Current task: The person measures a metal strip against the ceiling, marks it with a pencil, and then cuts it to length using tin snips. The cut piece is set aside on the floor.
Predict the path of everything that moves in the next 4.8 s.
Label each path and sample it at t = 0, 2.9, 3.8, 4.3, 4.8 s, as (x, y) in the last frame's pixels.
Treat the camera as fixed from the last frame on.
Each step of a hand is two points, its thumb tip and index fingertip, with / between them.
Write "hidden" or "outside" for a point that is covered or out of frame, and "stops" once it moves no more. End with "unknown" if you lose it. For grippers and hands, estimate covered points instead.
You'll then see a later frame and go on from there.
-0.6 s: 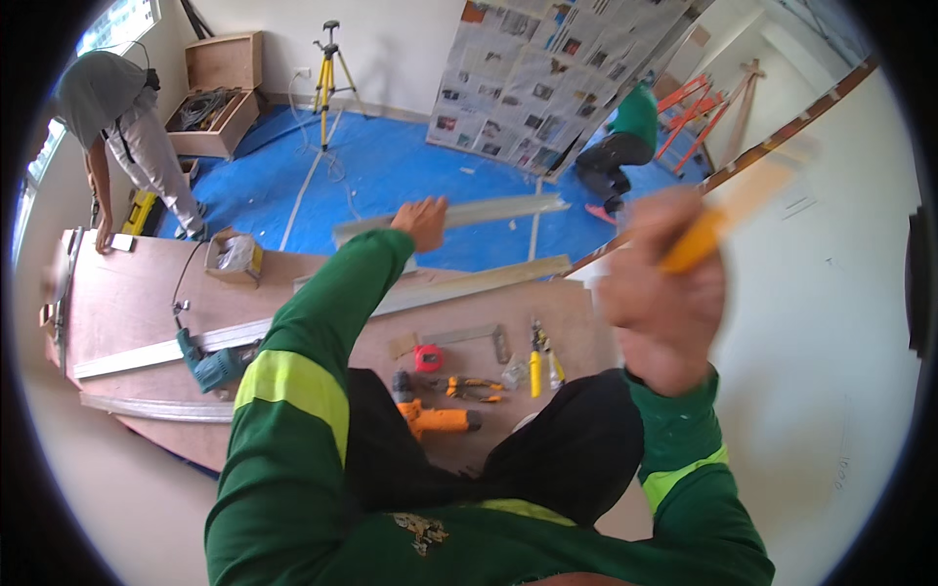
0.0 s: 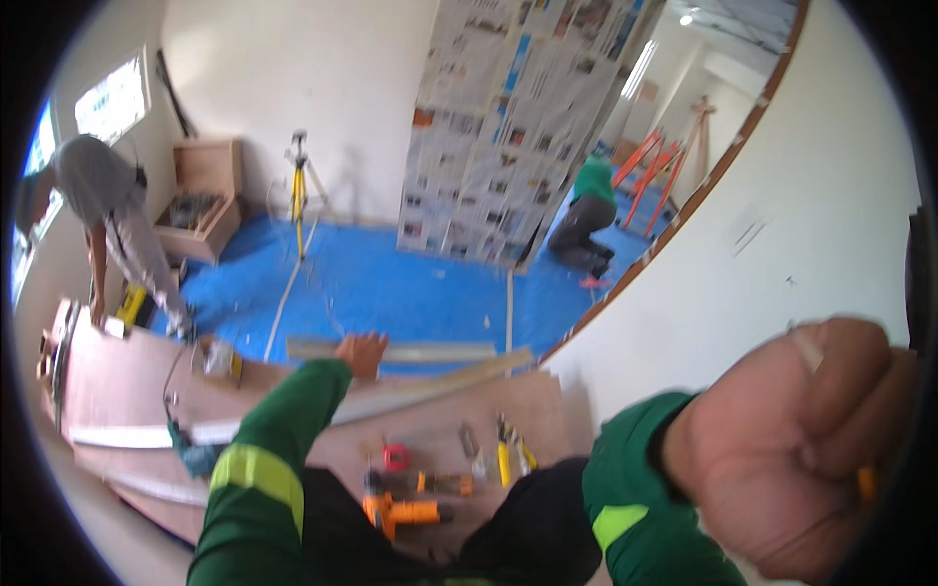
short silver metal strip: (393, 352) (398, 370) (406, 372) (392, 370) (396, 371)
left hand: (374, 363)/(383, 338) (389, 382)/(385, 364) (395, 381)/(393, 364) (379, 377)/(373, 361) (379, 375)/(376, 361)

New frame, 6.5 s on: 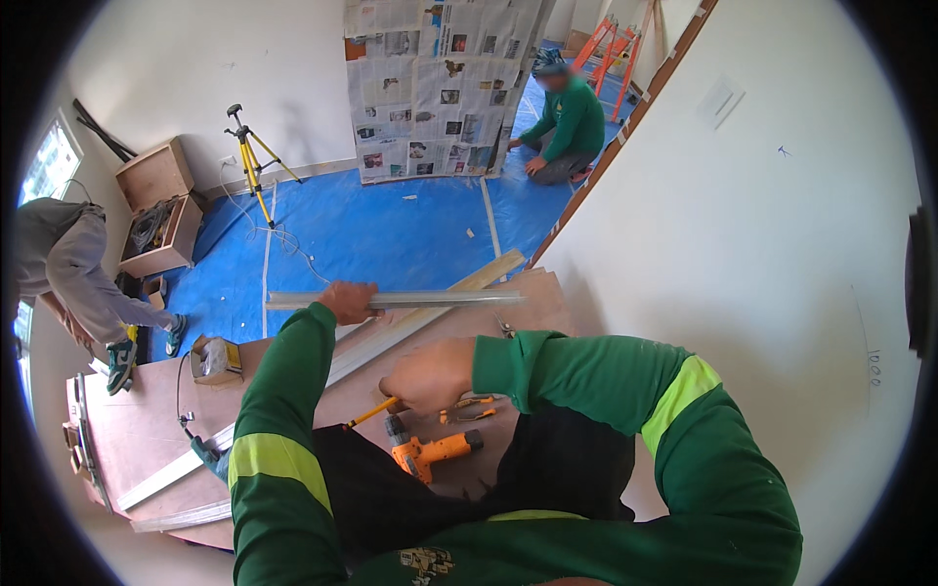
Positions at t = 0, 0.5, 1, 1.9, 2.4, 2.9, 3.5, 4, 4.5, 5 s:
right hand: (398, 414)/(410, 401) (403, 422)/(407, 408) (412, 414)/(411, 403) (410, 412)/(421, 397) (419, 404)/(421, 397) (414, 406)/(419, 395) (425, 404)/(421, 398) (415, 407)/(418, 398) (416, 413)/(421, 402) (424, 411)/(423, 400)

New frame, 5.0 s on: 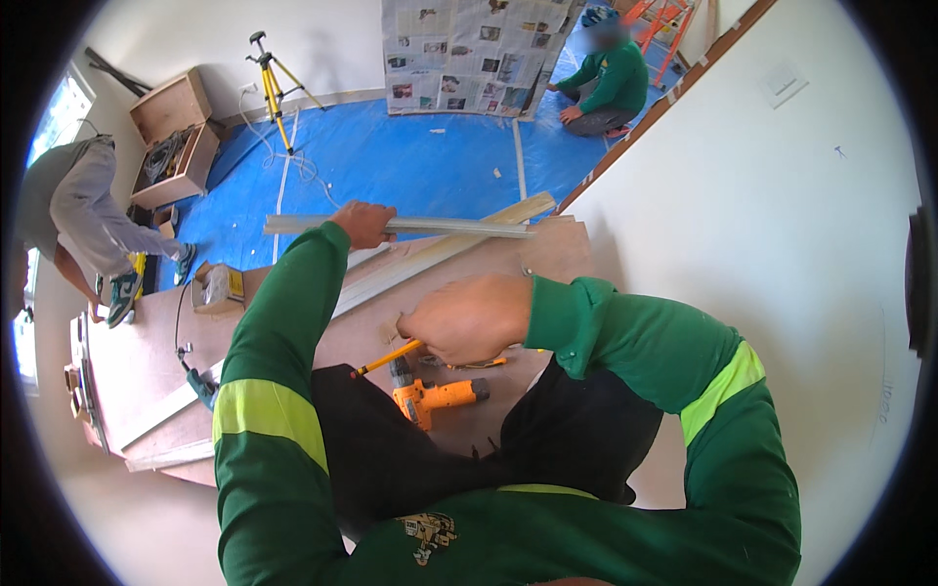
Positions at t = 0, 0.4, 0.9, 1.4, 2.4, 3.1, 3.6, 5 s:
short silver metal strip: (402, 226) (402, 226) (400, 225) (401, 224) (404, 226) (402, 225) (410, 221) (297, 363)
yellow pencil: (396, 355) (395, 379) (395, 373) (395, 369) (393, 363) (394, 383) (417, 388) (577, 407)
left hand: (393, 238)/(387, 222) (394, 237)/(389, 220) (394, 238)/(388, 221) (395, 238)/(388, 221) (396, 238)/(387, 223) (396, 238)/(390, 222) (406, 239)/(400, 220) (286, 537)/(255, 503)
right hand: (434, 355)/(433, 342) (431, 375)/(428, 358) (422, 375)/(429, 356) (427, 374)/(429, 352) (419, 367)/(422, 356) (430, 381)/(423, 367) (440, 380)/(428, 363) (593, 414)/(571, 399)

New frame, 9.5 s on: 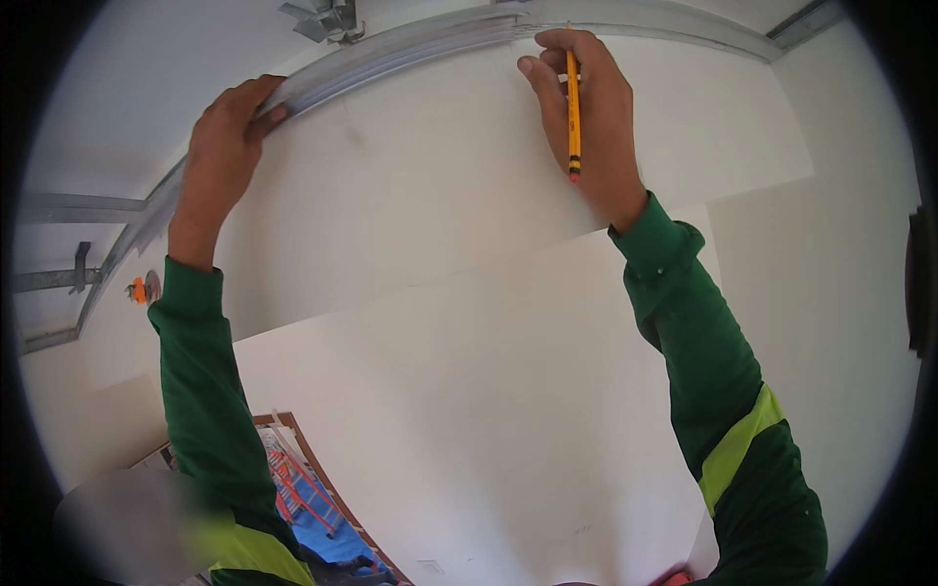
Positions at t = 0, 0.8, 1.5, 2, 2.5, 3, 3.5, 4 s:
short silver metal strip: (319, 81) (326, 74) (251, 116) (418, 47) (348, 68) (276, 101) (283, 91) (294, 86)
yellow pencil: (573, 110) (565, 66) (551, 50) (572, 40) (601, 27) (647, 10) (482, 72) hidden
left hand: (279, 104)/(279, 79) (286, 95)/(287, 70) (225, 137)/(207, 127) (222, 137)/(207, 142) (233, 153)/(208, 146) (231, 148)/(202, 134) (263, 127)/(244, 111) (275, 123)/(243, 114)
right hand: (525, 67)/(544, 47) (535, 23)/outside (543, 12)/outside unknown

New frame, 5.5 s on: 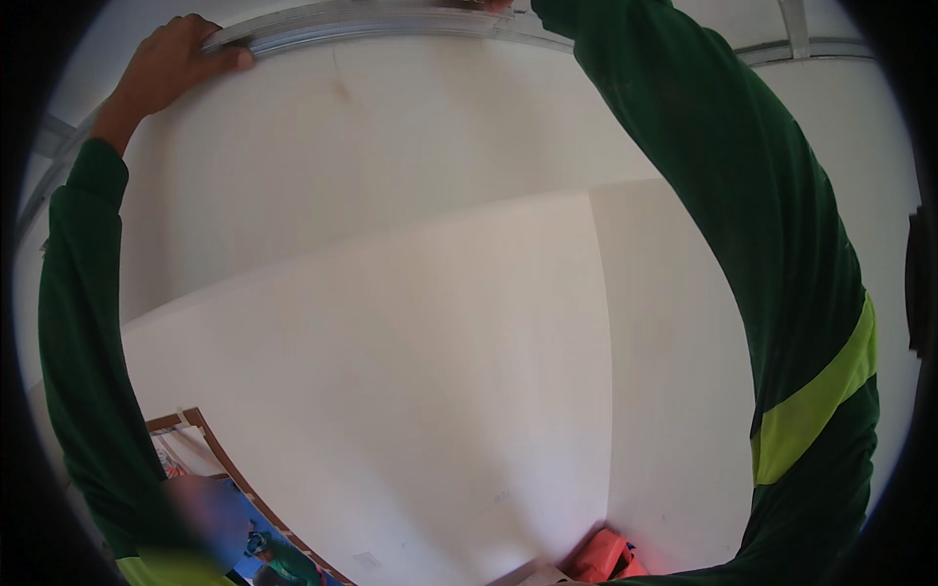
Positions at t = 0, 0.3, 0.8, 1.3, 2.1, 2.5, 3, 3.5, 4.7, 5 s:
short silver metal strip: (293, 28) (292, 29) (294, 29) (297, 30) (401, 22) (278, 27) (130, 102) (131, 101) (274, 33) (127, 109)
left hand: (245, 60)/(206, 42) (243, 59)/(205, 39) (245, 56)/(207, 35) (246, 56)/(206, 39) (262, 47)/(211, 35) (268, 46)/(240, 33) (263, 39)/(234, 19) (256, 51)/(226, 33) (252, 60)/(213, 59) (242, 71)/(202, 61)

